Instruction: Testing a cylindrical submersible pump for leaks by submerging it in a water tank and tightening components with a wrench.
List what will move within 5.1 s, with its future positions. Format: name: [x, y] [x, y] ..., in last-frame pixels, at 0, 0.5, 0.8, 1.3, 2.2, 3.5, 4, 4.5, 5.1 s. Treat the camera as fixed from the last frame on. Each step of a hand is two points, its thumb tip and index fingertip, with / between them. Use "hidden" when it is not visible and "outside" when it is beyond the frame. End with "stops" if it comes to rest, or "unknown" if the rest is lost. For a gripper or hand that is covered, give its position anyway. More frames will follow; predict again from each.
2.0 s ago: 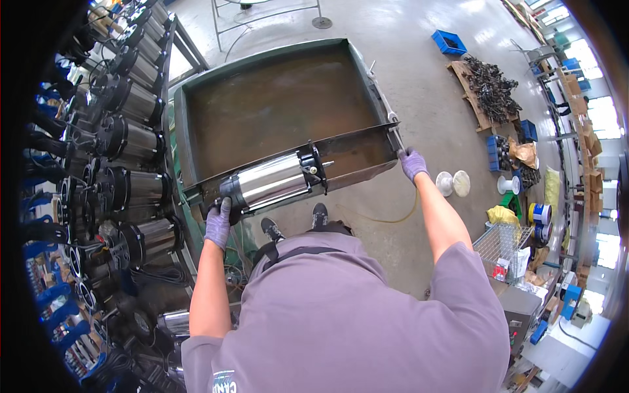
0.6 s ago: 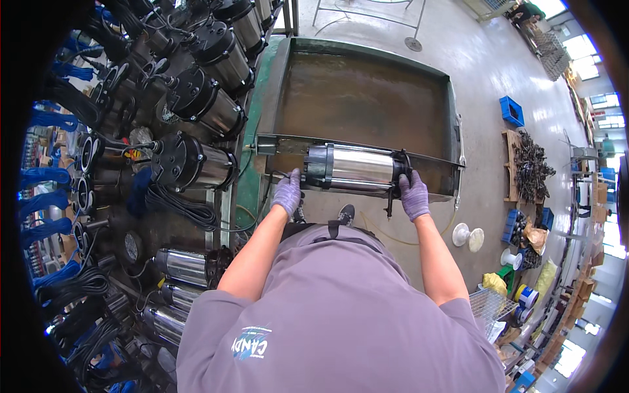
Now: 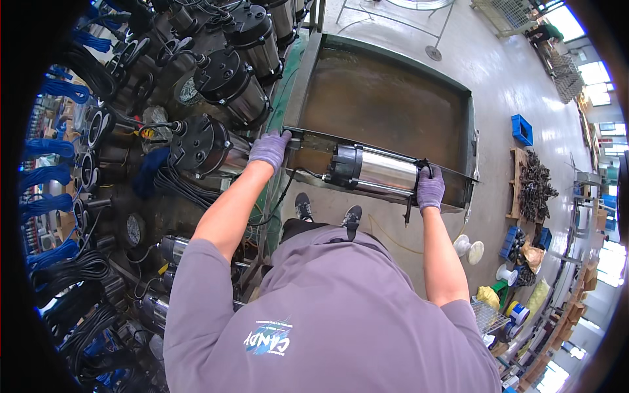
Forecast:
metal air inlet fitting: [283, 141] [293, 143] [307, 147] [320, 147] [319, 149] [312, 146] [312, 148] [318, 144] [315, 148]
left hand: [279, 142]/[283, 133] [297, 144]/[292, 138] [295, 138]/[302, 142] [310, 136]/[315, 143] [320, 155]/[316, 151] [308, 149]/[308, 142] [309, 155]/[303, 148] [316, 151]/[304, 146] [314, 131]/[309, 153]

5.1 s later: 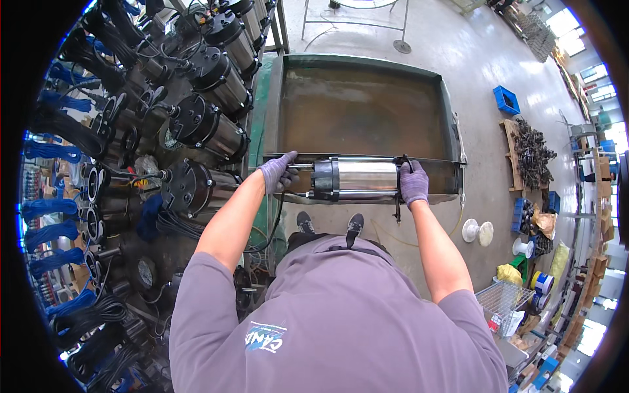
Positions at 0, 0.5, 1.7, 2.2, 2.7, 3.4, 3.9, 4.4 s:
steel cylindrical submersible pump: [359, 179] [358, 177] [391, 175] [358, 178] [358, 179] [357, 181] [358, 179] [365, 178]
silver open-end wrench: [460, 140] [460, 140] [460, 140] [460, 140] [460, 140] [460, 140] [460, 140] [422, 179]
left hand: [295, 151]/[295, 173] [288, 176]/[283, 158] [378, 202]/[368, 166] [245, 160]/[256, 166] [272, 159]/[279, 166] [276, 160]/[281, 167] [252, 148]/[255, 155] [333, 173]/[327, 165]
right hand: [405, 163]/[406, 165] [398, 162]/[401, 166] [360, 215]/[363, 197] [392, 165]/[398, 154] [394, 161]/[397, 159] [395, 161]/[395, 157] [398, 164]/[399, 155] [434, 209]/[439, 202]

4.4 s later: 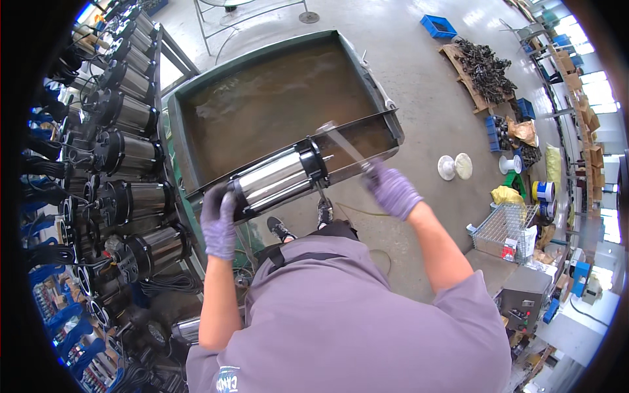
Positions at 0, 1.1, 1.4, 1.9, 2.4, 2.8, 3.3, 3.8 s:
steel cylindrical submersible pump: [273, 180] [273, 180] [272, 177] [267, 117] [277, 132] [272, 137] stops
silver open-end wrench: [348, 148] [382, 87] stops
metal air inlet fitting: [214, 195] [214, 195] [217, 200] [213, 148] hidden hidden hidden hidden
left hand: [231, 195]/[227, 188] [217, 241]/[221, 246] [197, 219]/[210, 229] [179, 156]/[191, 164] [216, 147]/[221, 155] [216, 154]/[215, 161] [213, 159]/[210, 166] [209, 161]/[205, 168]
right hand: [365, 179]/[371, 167] [323, 209]/[322, 201] [320, 173]/[322, 166] [302, 86]/[313, 88] [301, 111]/[307, 111] [305, 116]/[308, 110] [320, 105]/[323, 101] [346, 99]/[353, 102]

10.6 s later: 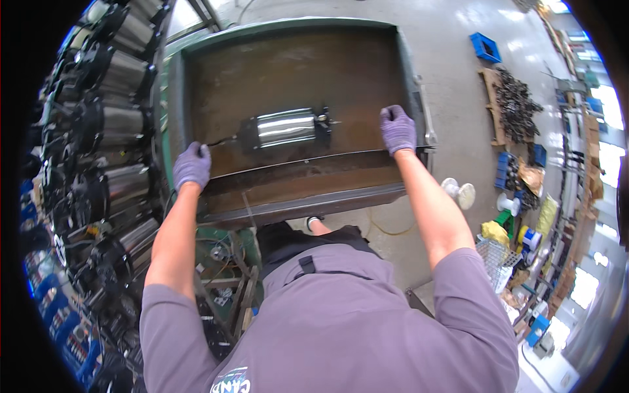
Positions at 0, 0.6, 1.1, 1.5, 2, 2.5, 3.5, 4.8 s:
silver open-end wrench: [426, 110] [426, 108] [423, 103] [282, 122] [283, 116] [276, 114] [279, 123] [351, 103]
right hand: [385, 109]/[389, 112] [424, 123]/[432, 122] [422, 100]/[420, 105] [297, 131]/[294, 123] [299, 124]/[297, 122] [295, 126]/[295, 123] [291, 130]/[291, 126] [357, 123]/[362, 110]

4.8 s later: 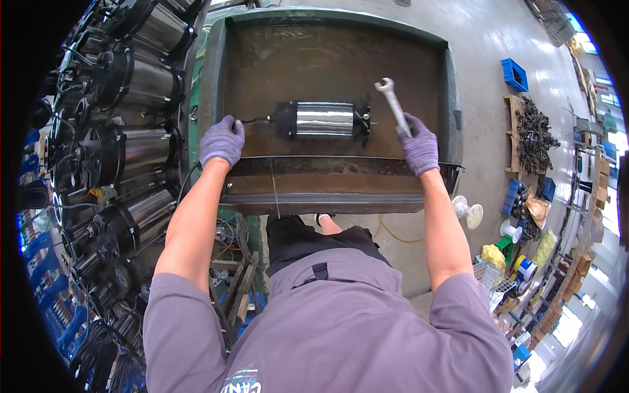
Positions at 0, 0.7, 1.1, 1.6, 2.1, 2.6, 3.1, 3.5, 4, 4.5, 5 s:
silver open-end wrench: [396, 108] [428, 109] [425, 107] [379, 138] [368, 141] [370, 145] [443, 97] [462, 122] [460, 122] [461, 113] [461, 113]
right hand: [397, 129]/[404, 117] [422, 123]/[431, 114] [419, 124]/[428, 114] [389, 150]/[385, 142] [378, 150]/[378, 147] [378, 151]/[375, 145] [445, 121]/[449, 109] [457, 132]/[464, 127] [457, 139]/[463, 130] [448, 127]/[455, 120] [447, 131]/[446, 127]

